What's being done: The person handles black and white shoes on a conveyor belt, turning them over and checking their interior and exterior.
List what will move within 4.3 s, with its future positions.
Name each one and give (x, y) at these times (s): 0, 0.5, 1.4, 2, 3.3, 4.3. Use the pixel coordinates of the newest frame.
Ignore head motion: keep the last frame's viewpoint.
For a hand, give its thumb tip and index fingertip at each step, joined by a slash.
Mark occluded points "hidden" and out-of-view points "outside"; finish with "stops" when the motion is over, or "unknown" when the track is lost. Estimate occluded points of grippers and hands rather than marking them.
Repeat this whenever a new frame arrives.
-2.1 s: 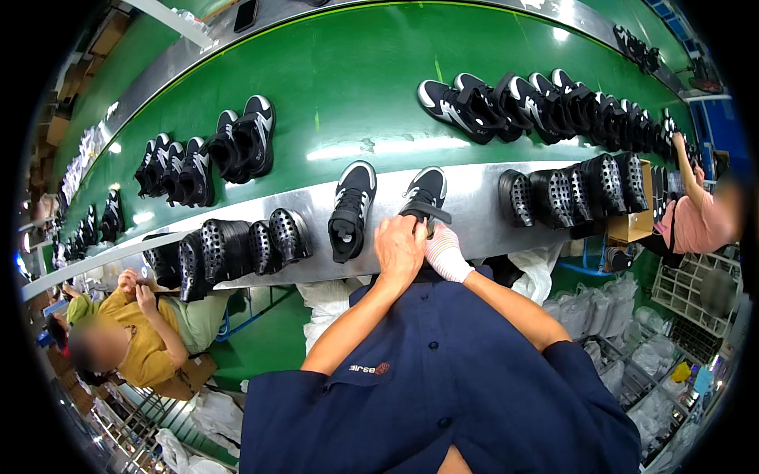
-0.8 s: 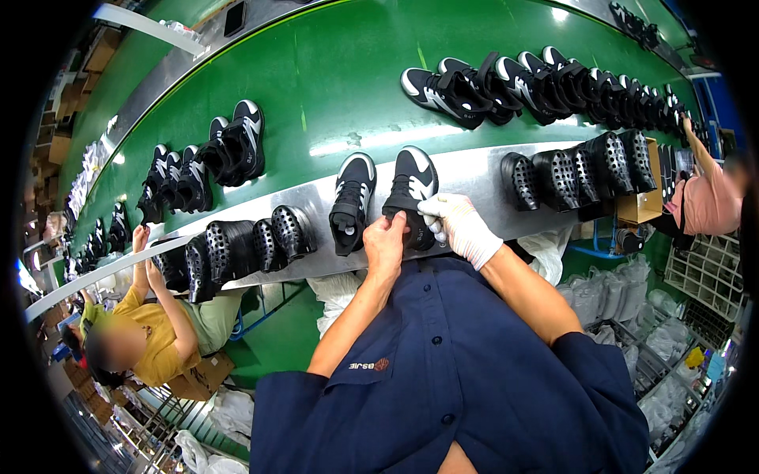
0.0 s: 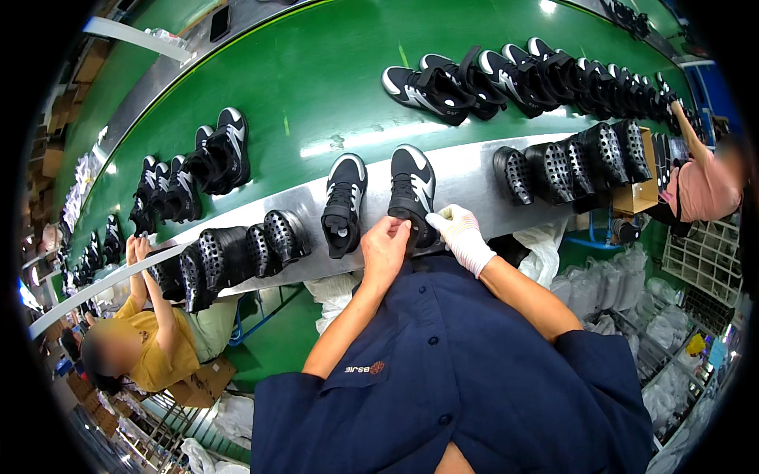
black and white sneaker: (344, 205) (344, 205) (324, 152) (296, 114) stops
black and white sneaker: (412, 196) (416, 193) (363, 147) (334, 107) stops
black and white sneaker: (422, 95) (422, 95) (422, 95) (425, 112) (384, 188) (384, 188)
black and white sneaker: (463, 85) (463, 85) (463, 85) (467, 114) (426, 176) (442, 159)
left hand: (404, 222)/(400, 226) (411, 221)/(408, 210) (377, 189)/(366, 180) (377, 171)/(365, 136) (465, 232)/(460, 203) (436, 178)/(423, 140)
right hand: (428, 218)/(435, 220) (430, 217)/(440, 214) (453, 134)/(453, 104) (438, 150)/(455, 152) (470, 270)/(484, 262) (452, 182)/(461, 176)

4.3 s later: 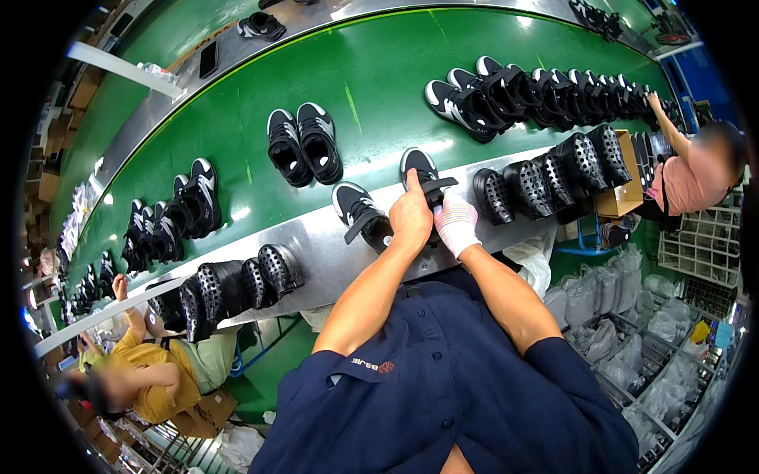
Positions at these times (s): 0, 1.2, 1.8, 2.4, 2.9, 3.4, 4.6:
black and white sneaker: (362, 217) (362, 217) (362, 217) (374, 208) (365, 218) (363, 210) (334, 130)
black and white sneaker: (423, 187) (372, 117) stops
black and white sneaker: (459, 110) (459, 110) (459, 110) (459, 110) (459, 110) (459, 110) (430, 113)
black and white sneaker: (482, 100) (482, 100) (482, 100) (482, 100) (482, 100) (482, 100) (453, 104)
black perforated shoe insert: hidden (263, 279) (390, 263) hidden hidden hidden hidden
left hand: (419, 205)/(406, 170) (284, 304)/(261, 305) (384, 234)/(376, 224) (403, 224)/(400, 208) (382, 224)/(375, 204) (372, 226)/(361, 197) (377, 195)/(368, 181)
right hand: (436, 208)/(444, 201) (376, 276)/(384, 254) (392, 292)/(411, 258) (417, 243)/(427, 235) (392, 234)/(396, 221) (390, 224)/(402, 218) (452, 149)/(458, 138)

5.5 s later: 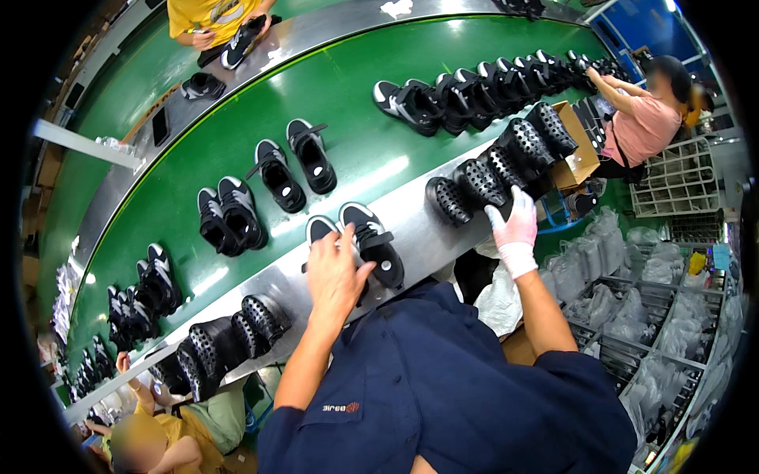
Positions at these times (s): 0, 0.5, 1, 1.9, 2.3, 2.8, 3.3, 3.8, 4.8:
black and white sneaker: (372, 244) (373, 243) (376, 243) (368, 226) (368, 226) (368, 226) (373, 237) (383, 229) (379, 233)
black perforated shoe insert: (480, 184) (479, 184) (483, 185) (435, 257) (379, 275) (392, 268) (401, 267) hidden hidden
black perforated shoe insert: hidden hidden hidden (395, 182) (395, 182) (395, 182) (395, 182) (395, 182) (384, 160)
left hand: (365, 266)/(349, 236) (364, 227)/(353, 231) (382, 240)/(372, 209) (428, 207)/(423, 227) (370, 220)/(369, 232) (364, 220)/(370, 225) (367, 239)/(364, 235) (386, 238)/(384, 235) (368, 269)/(358, 254)
right hand: (488, 210)/(511, 189) (488, 208)/(506, 190) (496, 210)/(507, 194) (445, 261)/(441, 273) (399, 296)/(403, 258) (399, 296)/(402, 278) (410, 279)/(425, 276) (396, 251)/(399, 248) (395, 176)/(393, 167)

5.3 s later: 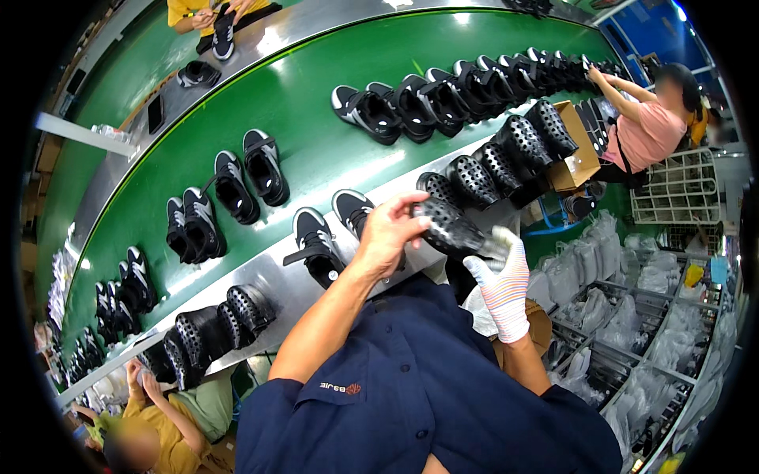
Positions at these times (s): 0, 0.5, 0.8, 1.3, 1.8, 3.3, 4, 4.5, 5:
black and white sneaker: (318, 246) (318, 246) (319, 242) (302, 252) (302, 252) (325, 242) (326, 238) (320, 245) (316, 251)
black perforated shoe insert: (452, 229) (479, 181) (468, 186) hidden hidden hidden hidden hidden hidden
black perforated shoe insert: hidden hidden (229, 328) (232, 329) (303, 280) hidden hidden hidden hidden
left hand: (432, 222)/(430, 197) (365, 294)/(349, 282) (355, 276)/(325, 258) (249, 341)/(232, 345) (317, 307)/(294, 294) (328, 249)/(330, 241) (323, 263)/(311, 250) (325, 274)/(323, 265) (319, 291)/(297, 276)
right hand: (463, 260)/(490, 233) (480, 204)/(506, 182) (478, 207)/(489, 190) (380, 243)/(376, 237) (315, 292)/(310, 292) (356, 262)/(360, 252) (343, 257)/(355, 248) (333, 266)/(350, 258) (327, 287)/(336, 275)

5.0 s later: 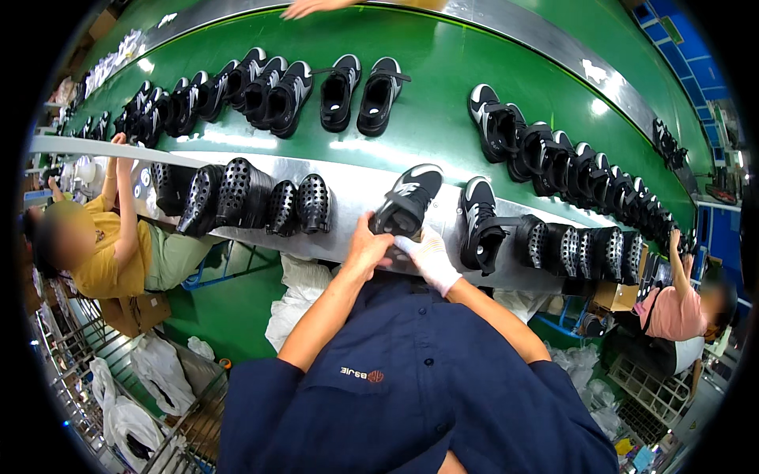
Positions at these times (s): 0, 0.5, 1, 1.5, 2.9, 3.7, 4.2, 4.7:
black and white sneaker: (406, 204) (407, 228) (396, 236) (394, 245) (373, 206) stops
black and white sneaker: (480, 224) (480, 224) (480, 224) (480, 224) (458, 219) stops
left hand: (390, 239)/(373, 212) (366, 235)/(381, 193) (364, 238)/(397, 205) (365, 244)/(401, 217) (430, 230)/(429, 224) (433, 234)/(421, 235) (429, 231)/(424, 241) (427, 230)/(425, 239)
right hand: (398, 241)/(408, 237) (431, 254)/(432, 245) (419, 248)/(422, 245) (403, 253)/(410, 249) (441, 242)/(437, 251) (450, 240)/(446, 242) (453, 203)/(451, 214) (453, 217)/(456, 224)

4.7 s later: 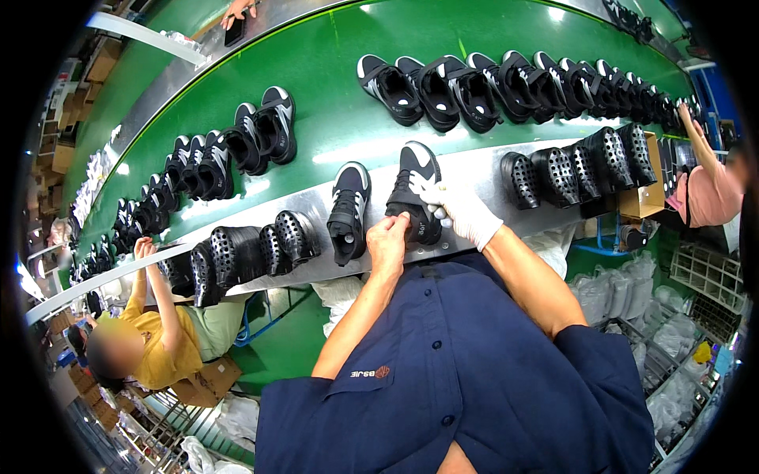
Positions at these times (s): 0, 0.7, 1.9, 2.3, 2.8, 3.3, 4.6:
black and white sneaker: (347, 212) (347, 212) (347, 212) (351, 208) (345, 210) (282, 118) (267, 126)
black and white sneaker: (415, 192) (417, 192) (412, 178) (405, 200) (379, 196) (317, 109) (300, 119)
black and white sneaker: (389, 90) (389, 90) (389, 90) (389, 90) (389, 90) (389, 90) (372, 189)
left hand: (406, 214)/(409, 223) (410, 214)/(412, 225) (403, 216)/(399, 194) (373, 265)/(369, 245) (392, 256)/(390, 232) (319, 155)/(317, 138) (400, 228)/(396, 215)
right hand: (420, 193)/(427, 199) (427, 213)/(431, 219) (427, 227)/(433, 205) (421, 225)/(428, 209) (437, 186)/(440, 172) (464, 116)/(473, 101) (551, 213)/(577, 203)

